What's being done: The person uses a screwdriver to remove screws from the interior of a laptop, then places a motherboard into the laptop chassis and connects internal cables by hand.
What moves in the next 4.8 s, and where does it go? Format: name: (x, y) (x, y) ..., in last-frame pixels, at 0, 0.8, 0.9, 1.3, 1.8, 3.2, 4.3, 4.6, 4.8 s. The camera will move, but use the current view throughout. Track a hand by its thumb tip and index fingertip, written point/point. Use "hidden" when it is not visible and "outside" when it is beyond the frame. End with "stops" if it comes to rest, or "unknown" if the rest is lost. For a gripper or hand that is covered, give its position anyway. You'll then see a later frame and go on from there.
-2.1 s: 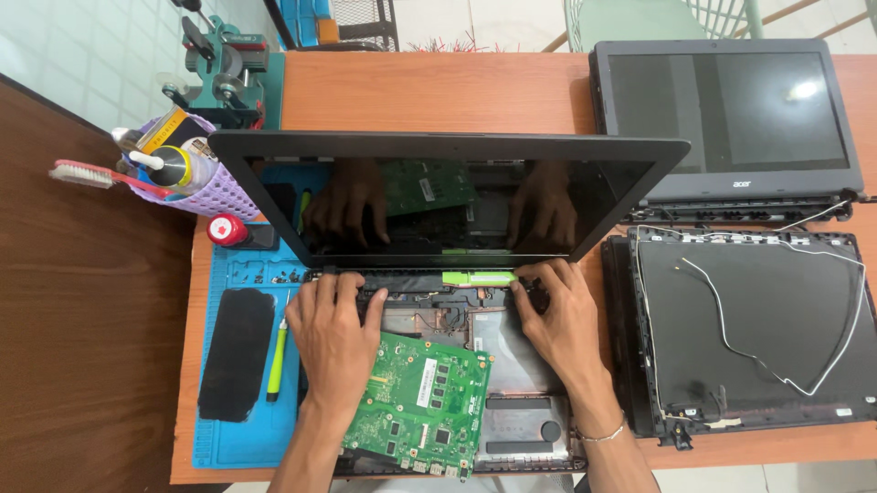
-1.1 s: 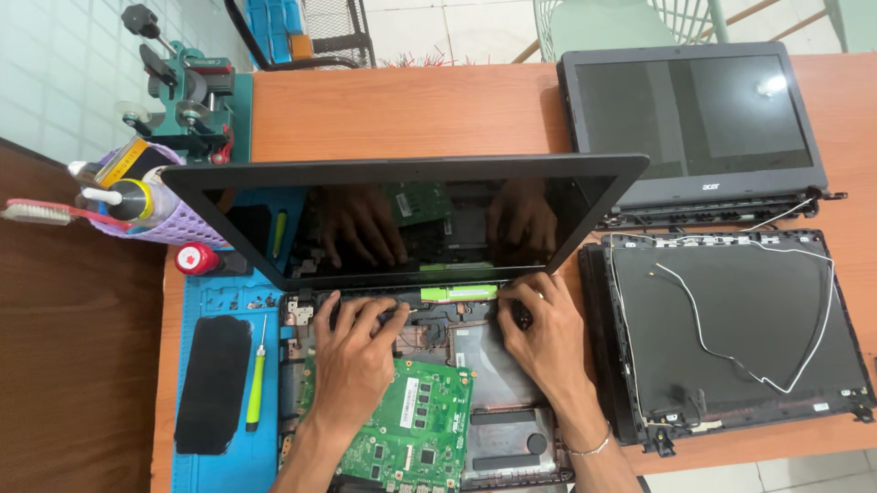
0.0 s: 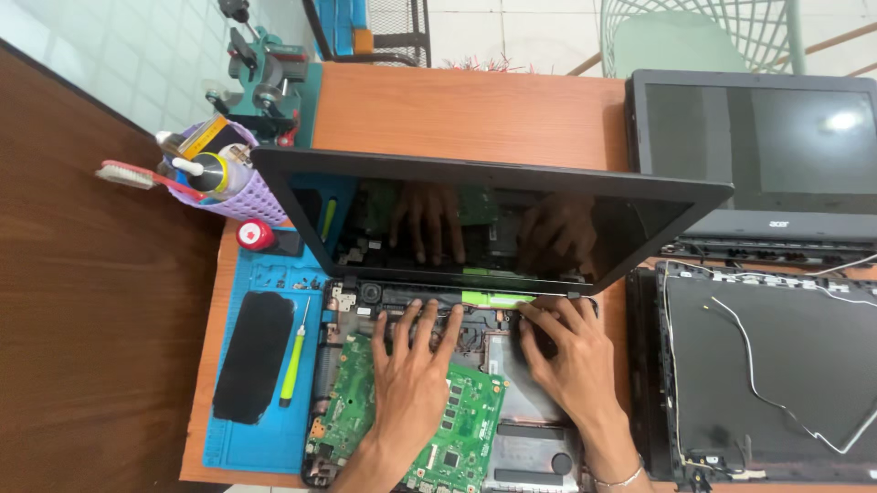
green laptop motherboard: (411, 420) (411, 420) (411, 420) (411, 420) (411, 420) (420, 416) (433, 412) (422, 405) (415, 417)
left hand: (429, 368)/(454, 309) (401, 370)/(397, 308) (399, 366)/(399, 307) (432, 354)/(421, 310) (444, 358)/(431, 313) (345, 403)/(334, 376) (319, 409)/(325, 401) (318, 408)/(316, 388) (311, 391)/(316, 376)
right hand: (527, 327)/(524, 307) (533, 329)/(526, 310) (533, 327)/(527, 310) (534, 328)/(530, 310) (534, 334)/(528, 311) (499, 391)/(508, 368) (522, 381)/(512, 374) (517, 390)/(510, 383) (507, 405)/(501, 409)

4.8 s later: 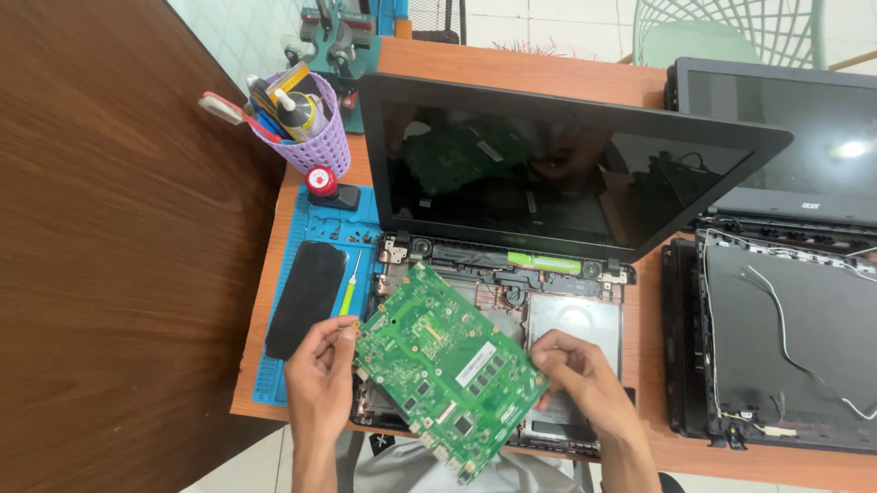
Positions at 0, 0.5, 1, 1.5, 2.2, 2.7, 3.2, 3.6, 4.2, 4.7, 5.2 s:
green laptop motherboard: (445, 367) (437, 376) (429, 372) (424, 364) (421, 363) (422, 363) (415, 362) (416, 356) stops
left hand: (350, 330)/(354, 319) (366, 295)/(375, 293) (374, 277)/(376, 267) (359, 327)/(358, 316) (369, 336)/(361, 316) (367, 331)/(363, 313) (363, 319)/(361, 303) (364, 318)/(364, 302) (359, 320)/(359, 307) stops
right hand: (537, 358)/(529, 364) (501, 376)/(500, 390) (484, 379)/(473, 373) (477, 380)/(472, 373) (471, 384)/(465, 383) (477, 380)/(465, 380) (470, 379)/(456, 376) (470, 376)/(456, 370) (465, 379)/(454, 375) (472, 371)/(458, 374) (500, 297)/(503, 289)

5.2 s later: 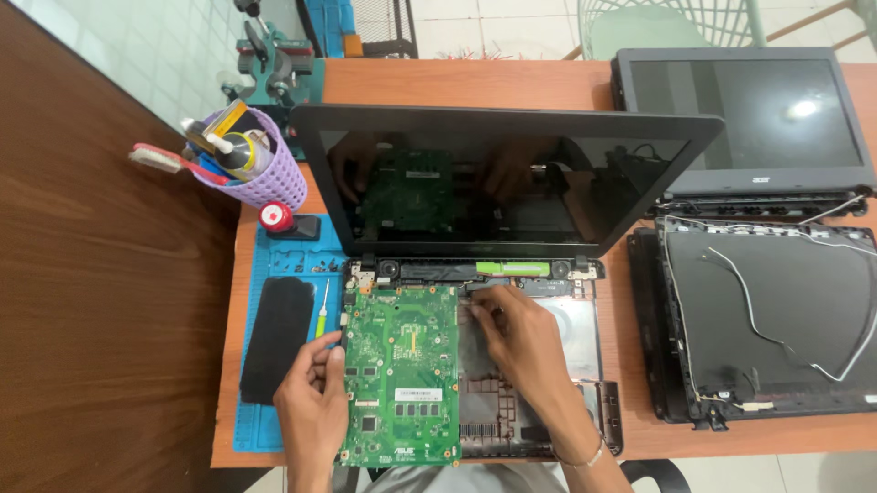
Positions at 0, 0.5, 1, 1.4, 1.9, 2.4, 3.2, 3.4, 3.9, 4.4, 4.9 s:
left hand: (339, 353)/(338, 339) (338, 355)/(335, 341) (337, 354)/(336, 340) (339, 353)/(336, 338) (342, 354)/(337, 336) (341, 352)/(340, 336) (342, 351)/(340, 336) (344, 350)/(340, 335) (345, 352)/(339, 342) (350, 350)/(340, 352) (358, 358)/(340, 344)
right hand: (474, 308)/(476, 298) (462, 296)/(461, 288) (461, 290)/(463, 285) (463, 287)/(468, 284) (463, 291)/(466, 287) (474, 316)/(474, 303) (472, 330)/(477, 323) (457, 348)/(461, 337) stops

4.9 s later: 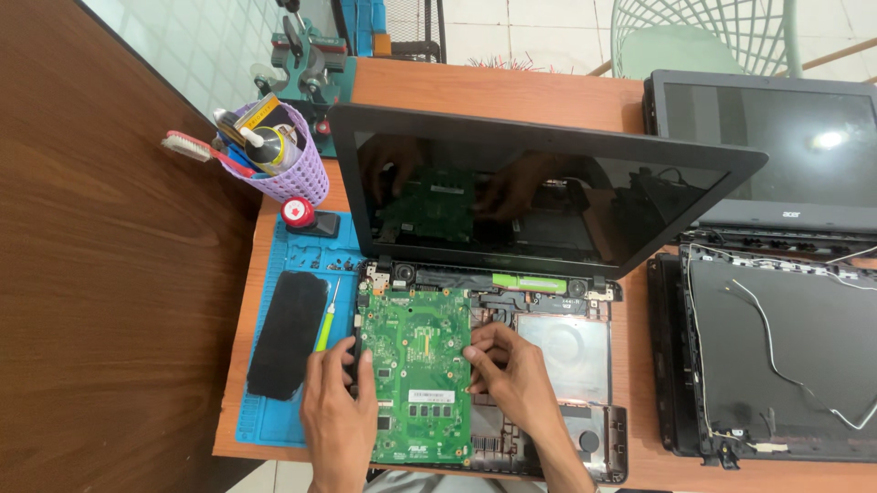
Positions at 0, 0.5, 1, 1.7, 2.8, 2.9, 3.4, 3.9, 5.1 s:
left hand: (367, 358)/(350, 342) (367, 358)/(349, 334) (375, 362)/(355, 326) (380, 358)/(360, 325) (440, 343)/(428, 299) stops
right hand: (466, 351)/(468, 349) (465, 347)/(466, 348) (466, 348)/(469, 350) (466, 350)/(469, 352) (457, 353)/(471, 301) stops

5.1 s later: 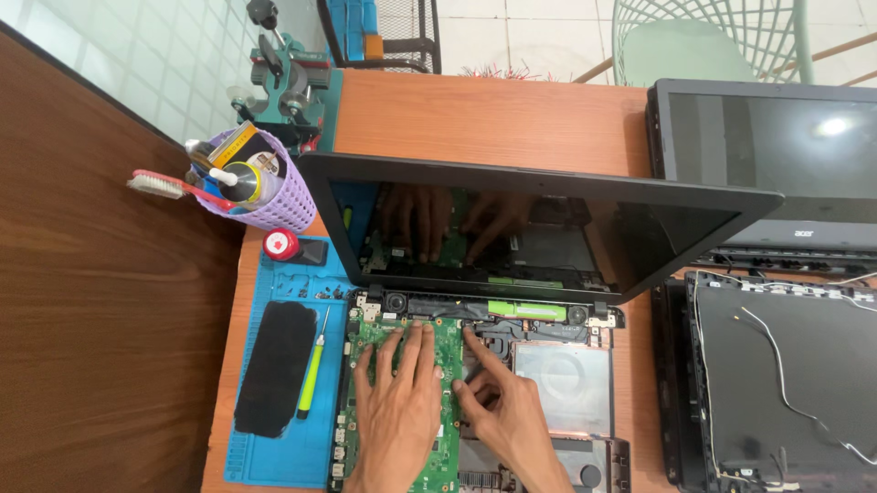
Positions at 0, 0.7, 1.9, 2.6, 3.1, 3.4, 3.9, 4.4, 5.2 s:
left hand: (438, 375)/(424, 330) (431, 385)/(424, 328) (437, 379)/(423, 331) (407, 376)/(376, 332) (355, 354)/(348, 343) (352, 353)/(352, 346) (364, 395)/(346, 378) (385, 449)/(337, 382) (406, 491)/(351, 381)
right hand: (459, 388)/(467, 325) (459, 390)/(468, 332) (459, 389)/(468, 334) (466, 384)/(475, 326) (463, 387)/(474, 333) (467, 390)/(474, 338) (462, 406)/(472, 329) (455, 441)/(454, 352) outside/(436, 392)

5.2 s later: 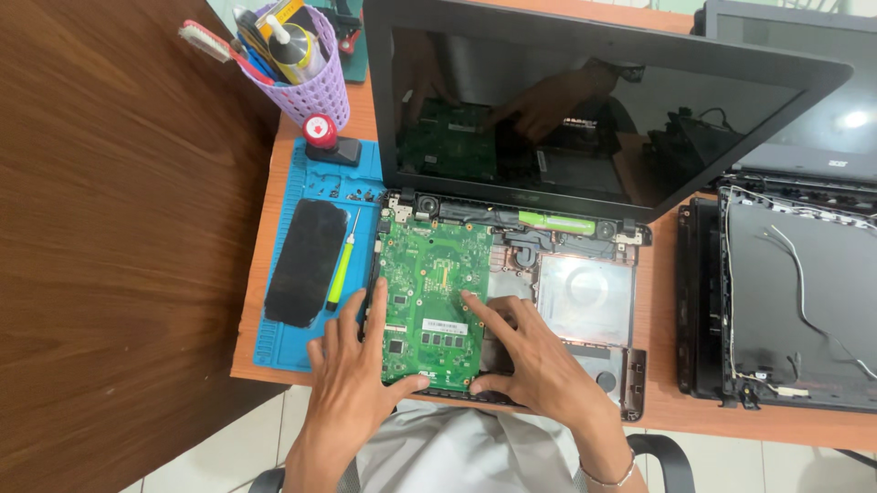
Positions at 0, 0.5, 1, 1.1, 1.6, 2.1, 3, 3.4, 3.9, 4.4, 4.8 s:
lime-green screwdriver: (341, 267) (341, 267) (341, 267) (341, 267) (341, 267) (341, 267) (341, 267) (341, 267) (341, 267) (332, 256) (269, 224)
left hand: (426, 386)/(380, 277) (423, 386)/(387, 279) (425, 384)/(385, 280) (425, 383)/(385, 279) (421, 322)/(391, 252) (418, 253)/(403, 220) (417, 255)/(399, 224) (413, 251)/(403, 229) (366, 262)/(355, 242) (340, 276)/(332, 279) (279, 240)/(272, 234)
right hand: (474, 399)/(465, 294) (479, 405)/(468, 293) (486, 360)/(482, 287) (483, 361)/(481, 290) (481, 340)/(483, 277) (473, 327)/(475, 268) (468, 321)/(474, 263) (475, 310)/(478, 251) (464, 293)/(465, 239) (439, 280)/(442, 231) (409, 257)/(404, 217)

